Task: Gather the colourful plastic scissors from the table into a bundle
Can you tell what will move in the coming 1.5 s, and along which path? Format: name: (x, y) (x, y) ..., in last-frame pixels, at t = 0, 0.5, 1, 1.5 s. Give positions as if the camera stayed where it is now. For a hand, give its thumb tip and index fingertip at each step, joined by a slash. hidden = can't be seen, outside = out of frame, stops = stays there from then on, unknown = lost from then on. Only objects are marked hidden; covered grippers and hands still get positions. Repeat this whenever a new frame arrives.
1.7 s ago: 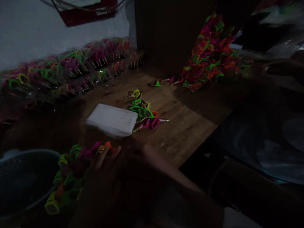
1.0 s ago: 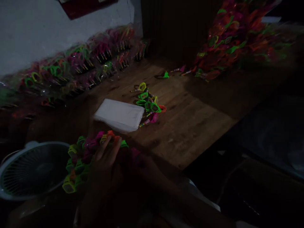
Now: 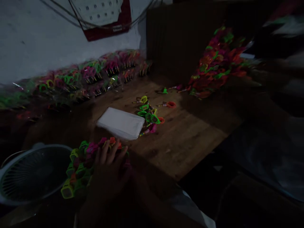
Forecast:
bundle of colourful plastic scissors: (94, 165) (91, 170) stops
pink plastic scissors: (152, 129) (152, 129) (138, 138) (139, 149)
left hand: (126, 164)/(127, 148) (127, 168)/(128, 164) (117, 168)/(117, 157) (114, 183)/(123, 169)

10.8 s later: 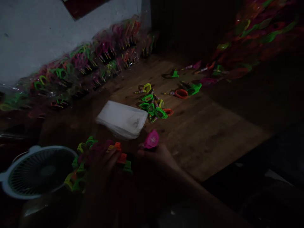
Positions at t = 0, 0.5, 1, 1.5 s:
pink plastic scissors: (152, 141) (137, 152) hidden hidden
left hand: (124, 172)/(121, 155) (119, 169)/(123, 154) (114, 155)/(117, 144) (92, 154)/(93, 140)
right hand: (137, 154)/(139, 151) (132, 156)/(129, 158) (131, 149)/(129, 135) (131, 137)/(128, 125)

